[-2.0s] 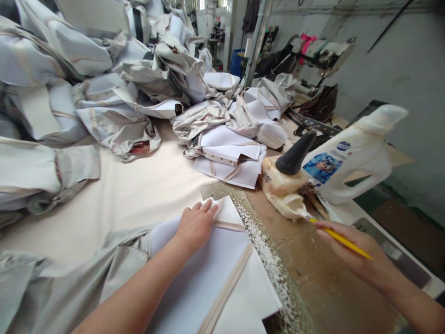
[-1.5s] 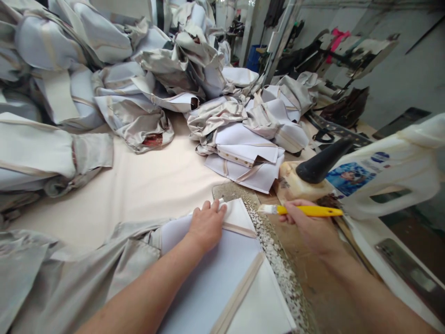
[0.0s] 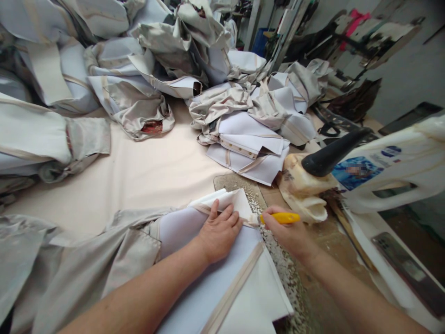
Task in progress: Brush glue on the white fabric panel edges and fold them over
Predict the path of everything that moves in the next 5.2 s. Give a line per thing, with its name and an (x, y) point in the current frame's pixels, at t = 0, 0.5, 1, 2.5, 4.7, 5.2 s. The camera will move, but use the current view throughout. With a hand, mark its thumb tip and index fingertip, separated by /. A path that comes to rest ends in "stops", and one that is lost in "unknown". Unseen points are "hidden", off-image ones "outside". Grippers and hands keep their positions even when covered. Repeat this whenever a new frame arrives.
yellow-handled glue brush: (275, 219) (280, 234) (288, 243) outside hidden (286, 214)
white fabric panel with grey lining: (209, 264) (207, 270) (201, 263) (201, 256) (222, 266) (221, 262)
left hand: (235, 232)/(244, 224) (240, 243)/(247, 236) (254, 298)/(255, 271) (251, 292)/(254, 269) outside/(247, 307) (251, 266)/(253, 239)
right hand: (268, 214)/(268, 224) (270, 227)/(269, 237) (276, 237)/(276, 246) (322, 318)/(319, 333) unknown

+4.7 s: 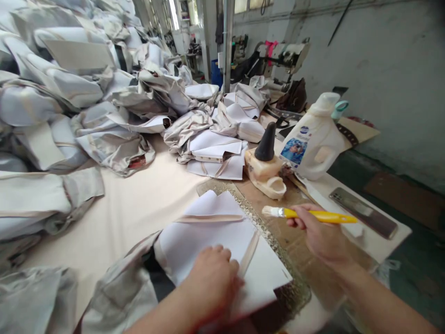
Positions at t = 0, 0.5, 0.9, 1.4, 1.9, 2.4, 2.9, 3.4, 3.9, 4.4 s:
yellow-handled glue brush: hidden (249, 196) (240, 189) (247, 198) (260, 207) (267, 221) (274, 223) (278, 233) (303, 275) (294, 246)
white fabric panel with grey lining: (209, 249) (207, 233) (201, 231) (201, 233) (204, 235) (205, 237) (205, 239) (207, 239) (206, 242) hidden
left hand: (241, 286)/(233, 273) (235, 245)/(235, 224) stops

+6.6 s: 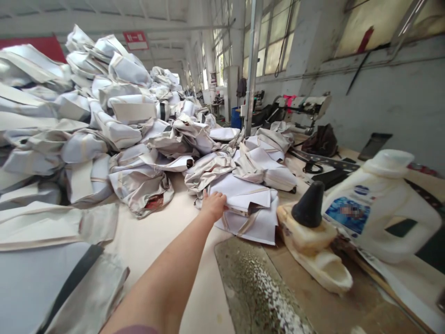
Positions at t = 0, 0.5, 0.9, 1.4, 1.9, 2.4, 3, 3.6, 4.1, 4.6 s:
yellow-handled glue brush: hidden hidden outside outside outside (376, 270) (401, 285) (407, 324) (427, 299) (278, 258)
white fabric panel with grey lining: (235, 192) (186, 176) (199, 273) outside outside outside outside outside outside outside
left hand: (228, 207)/(227, 199) (164, 170)/(157, 178) unknown

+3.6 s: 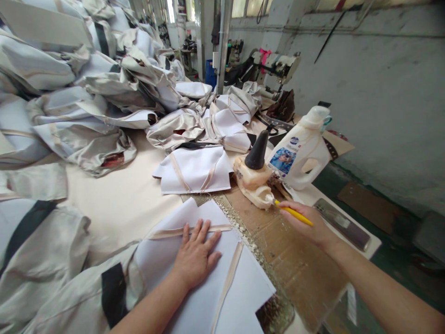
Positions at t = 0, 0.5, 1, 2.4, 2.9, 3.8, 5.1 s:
yellow-handled glue brush: (291, 212) (304, 198) (228, 192) (243, 220) (258, 227) (270, 251) (304, 283)
white fabric panel with grey lining: (198, 269) (204, 272) (201, 268) (203, 279) (204, 279) (196, 279) (194, 276)
left hand: (220, 253)/(221, 232) (223, 255)/(225, 235) (225, 257)/(227, 235) (223, 255)/(224, 239) (224, 255)/(225, 238) (224, 255)/(226, 238) (249, 310)/(253, 292)
right hand: (285, 211)/(280, 206) (287, 194)/(288, 196) (220, 190)/(222, 196) (238, 216)/(238, 222) (248, 224)/(249, 233) (260, 248)/(263, 262) (285, 276)/(281, 280)

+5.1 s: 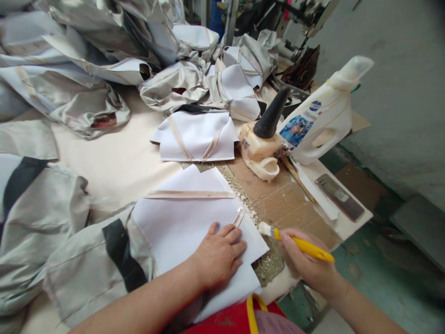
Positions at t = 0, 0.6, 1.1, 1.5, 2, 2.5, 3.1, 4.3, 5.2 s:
yellow-handled glue brush: (298, 243) (261, 205) (235, 175) (238, 160) (317, 185) (253, 172) (209, 164) (228, 178) (232, 182)
white fabric panel with grey lining: (191, 237) (194, 235) (191, 229) (190, 232) (191, 241) (192, 251) (189, 232) (191, 237) (191, 241)
left hand: (243, 263)/(247, 250) (174, 194)/(170, 176) (176, 191)/(174, 191) (163, 198)/(166, 190) unknown
right hand: (280, 238)/(276, 241) (254, 201)/(253, 209) (228, 172)/(227, 179) (232, 155)/(229, 161) (302, 176)/(298, 175) unknown

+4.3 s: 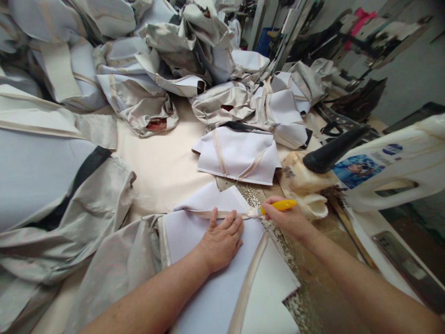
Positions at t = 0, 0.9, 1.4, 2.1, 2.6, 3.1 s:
yellow-handled glue brush: (274, 207) (278, 213) (278, 215) (301, 249) (341, 303) (319, 263)
left hand: (243, 240)/(246, 226) (242, 240)/(247, 228) (242, 239)/(247, 228) (261, 268)/(263, 257) (259, 269)/(265, 260) (260, 270)/(266, 259)
right hand: (265, 204)/(266, 211) (265, 208)/(265, 216) (269, 211)/(268, 219) (291, 243)/(291, 255) (325, 288)/(328, 307) (300, 251)/(299, 263)

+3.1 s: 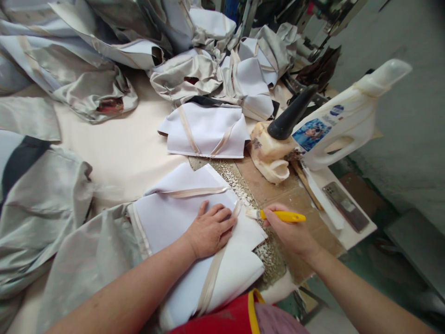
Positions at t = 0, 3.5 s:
yellow-handled glue brush: (277, 215) (244, 227)
white fabric panel with grey lining: (191, 237) outside
white fabric panel with grey lining: (205, 130) (183, 215)
right hand: (262, 209)/(262, 219) (228, 238)/(235, 221)

